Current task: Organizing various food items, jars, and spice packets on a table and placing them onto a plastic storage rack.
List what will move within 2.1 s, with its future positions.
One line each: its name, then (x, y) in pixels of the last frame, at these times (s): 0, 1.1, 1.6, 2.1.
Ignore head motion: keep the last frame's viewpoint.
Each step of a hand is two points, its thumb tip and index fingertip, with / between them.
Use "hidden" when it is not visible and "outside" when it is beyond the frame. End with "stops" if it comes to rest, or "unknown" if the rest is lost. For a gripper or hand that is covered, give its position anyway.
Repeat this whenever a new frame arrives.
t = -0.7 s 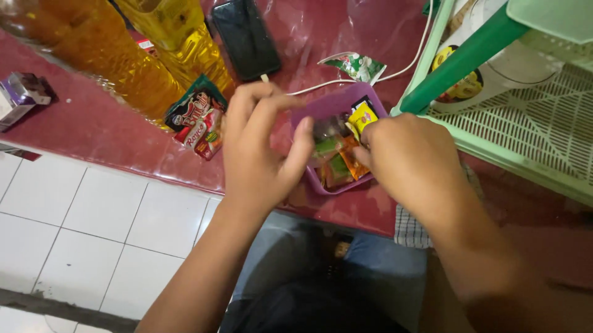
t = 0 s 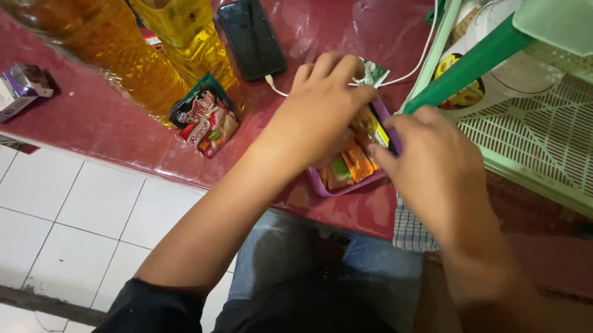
yellow and silver seasoning packets: (372, 128) (370, 103) (347, 83) (349, 82)
left hand: (352, 128)/(371, 95) (358, 118)/(368, 80) (332, 97)/(334, 65) (327, 101)/(325, 68)
right hand: (373, 150)/(390, 127) (387, 102)/(381, 94) (385, 86)/(392, 74) (405, 70)/(408, 69)

